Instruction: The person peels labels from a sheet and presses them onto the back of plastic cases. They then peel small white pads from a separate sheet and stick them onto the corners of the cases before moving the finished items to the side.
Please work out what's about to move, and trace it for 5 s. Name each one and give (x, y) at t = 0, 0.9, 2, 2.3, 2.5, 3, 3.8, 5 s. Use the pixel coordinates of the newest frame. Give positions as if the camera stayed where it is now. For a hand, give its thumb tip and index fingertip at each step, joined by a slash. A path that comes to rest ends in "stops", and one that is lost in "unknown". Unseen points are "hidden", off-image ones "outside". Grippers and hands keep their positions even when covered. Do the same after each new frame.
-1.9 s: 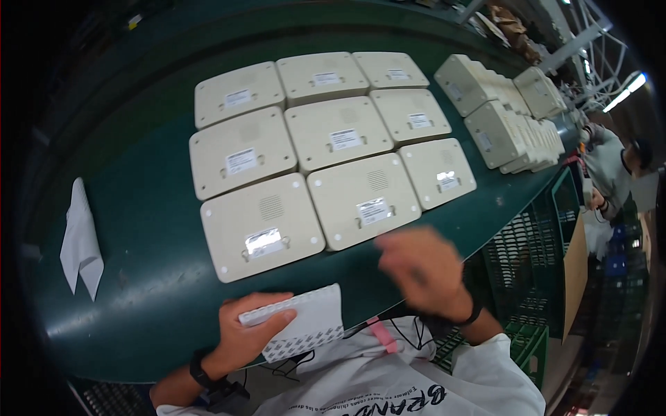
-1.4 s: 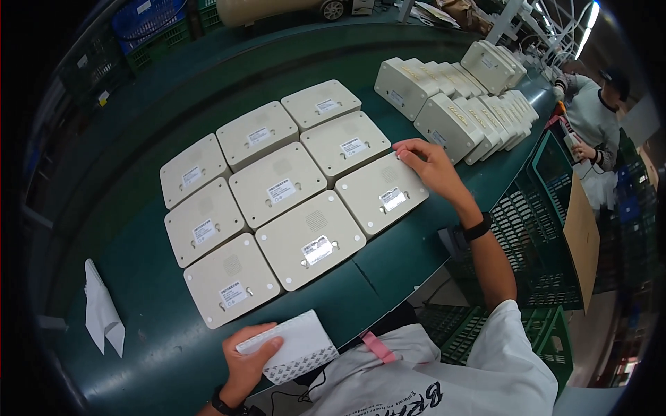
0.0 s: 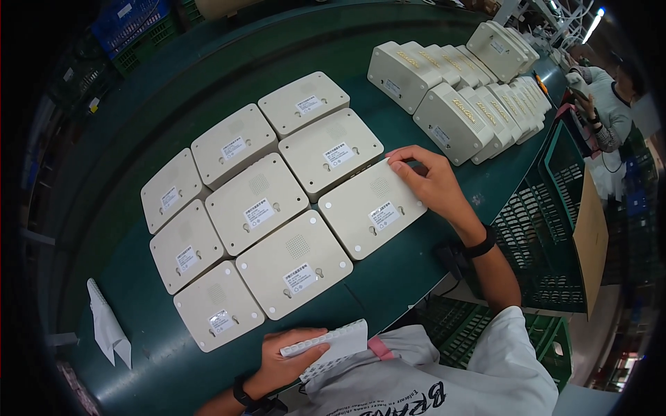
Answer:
white adhesive pad sheet with printed backing: (331, 350) (214, 372) (210, 374) (210, 374) (210, 374) (210, 374) (210, 374) (295, 329)
beige plastic case: (218, 307) (218, 307) (222, 318) (177, 348) (87, 209) (111, 169) (132, 154) (132, 154)
beige plastic case: (293, 264) (293, 264) (293, 264) (293, 264) (293, 264) (293, 264) (283, 257) (213, 78)
beige plastic case: (373, 208) (373, 208) (410, 218) (394, 111) (297, 24) (296, 38) (330, 32) (330, 32)
left hand: (326, 348)/(323, 335) (144, 357)/(140, 350) (241, 345)/(198, 304) (194, 373)/(163, 326) (76, 237)/(92, 219) (115, 195)/(105, 192) (225, 348)/(194, 321) (254, 329)/(239, 304)
right hand: (395, 165)/(391, 161) (391, 160)/(387, 156) (441, 242)/(427, 176) (455, 118)/(415, 109) (329, 12)/(319, 30) (313, 31)/(326, 43) (328, 277)/(302, 203) (307, 328)/(276, 298)

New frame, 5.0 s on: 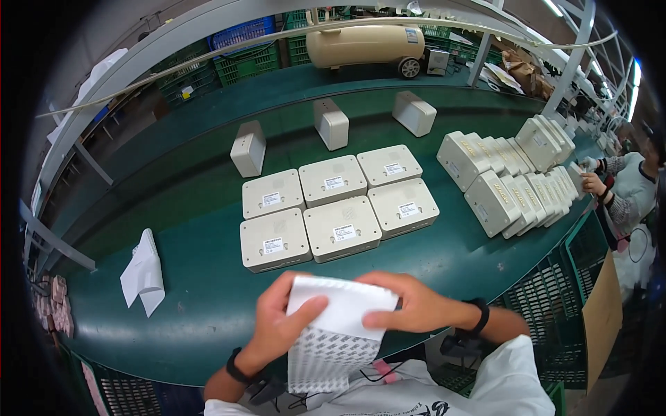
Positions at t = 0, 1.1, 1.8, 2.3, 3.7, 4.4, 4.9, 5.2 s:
white adhesive pad sheet with printed backing: (333, 333) (353, 336) (340, 341) (341, 340) (345, 344) (351, 335) stops
left hand: (322, 303)/(315, 284) (338, 311)/(340, 298) (304, 312)/(305, 305) (298, 310)/(302, 305) (300, 311)/(303, 313) (304, 309)/(303, 315) (305, 309)/(306, 308) (308, 309)/(310, 309)
right hand: (366, 307)/(347, 285) (360, 304)/(356, 287) (327, 303)/(329, 296) (324, 302)/(328, 294) (303, 303)/(294, 297) (262, 257)/(260, 250) (277, 269)/(260, 267) (256, 224)/(258, 221)

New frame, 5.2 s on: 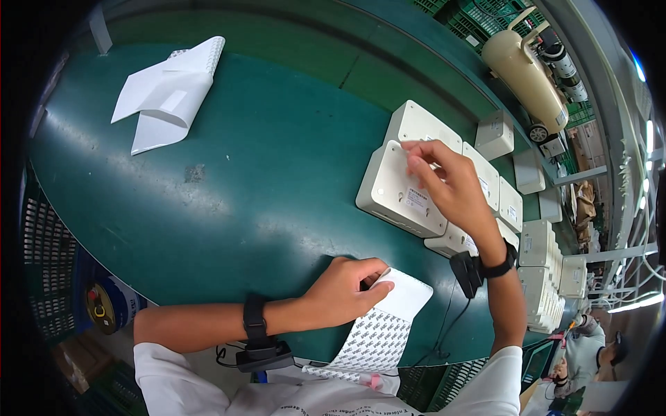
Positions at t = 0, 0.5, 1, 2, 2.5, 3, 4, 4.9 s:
left hand: (388, 288)/(382, 286) (388, 289)/(382, 285) (386, 288)/(383, 283) (379, 271)/(377, 269) (377, 276)/(380, 267) (375, 272)/(371, 270) stops
right hand: (414, 160)/(407, 155) (399, 148)/(395, 145) (402, 168)/(397, 149) (423, 232)/(421, 209) (397, 275)/(403, 264) (404, 273)/(413, 273) (437, 255)/(433, 232) (451, 188)/(450, 186)

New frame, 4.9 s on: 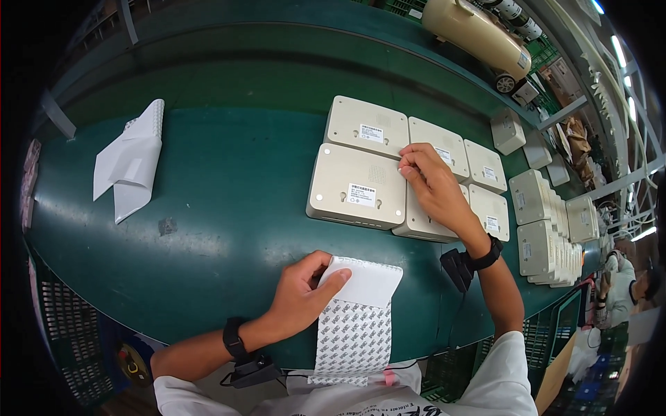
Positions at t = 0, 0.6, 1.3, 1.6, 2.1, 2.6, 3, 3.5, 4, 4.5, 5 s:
right hand: (406, 169)/(406, 168) (406, 172)/(405, 168) (403, 192)/(404, 171) (405, 210)/(405, 189) (375, 281)/(375, 269) (378, 277)/(384, 271) (418, 221)/(423, 214) (419, 242)/(415, 235) (422, 175)/(420, 174) (418, 190)/(416, 180) (422, 190)/(418, 179)

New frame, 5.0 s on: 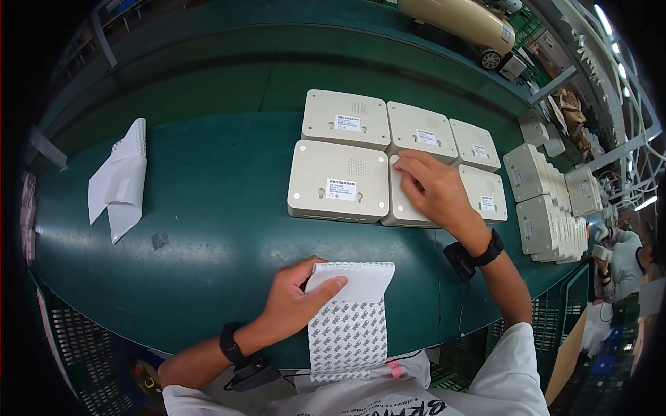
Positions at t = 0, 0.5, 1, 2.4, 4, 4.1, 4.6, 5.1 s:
right hand: (408, 175)/(403, 164) (413, 182)/(407, 171) (379, 288)/(378, 274) (461, 214)/(465, 209) (456, 174)/(456, 171) (456, 174)/(456, 169) (460, 186)/(456, 170) (375, 299)/(373, 279)

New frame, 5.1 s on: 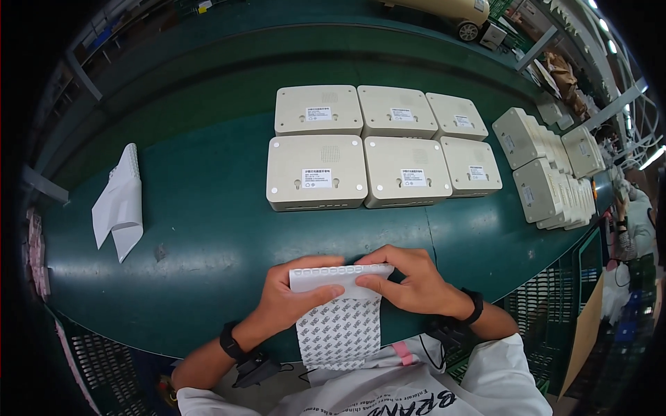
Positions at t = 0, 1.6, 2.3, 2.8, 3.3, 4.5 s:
right hand: (365, 285)/(361, 265) (456, 183)/(460, 179) (461, 156)/(458, 151) (447, 146)/(446, 144) (452, 159)/(446, 146) (385, 273)/(389, 267)

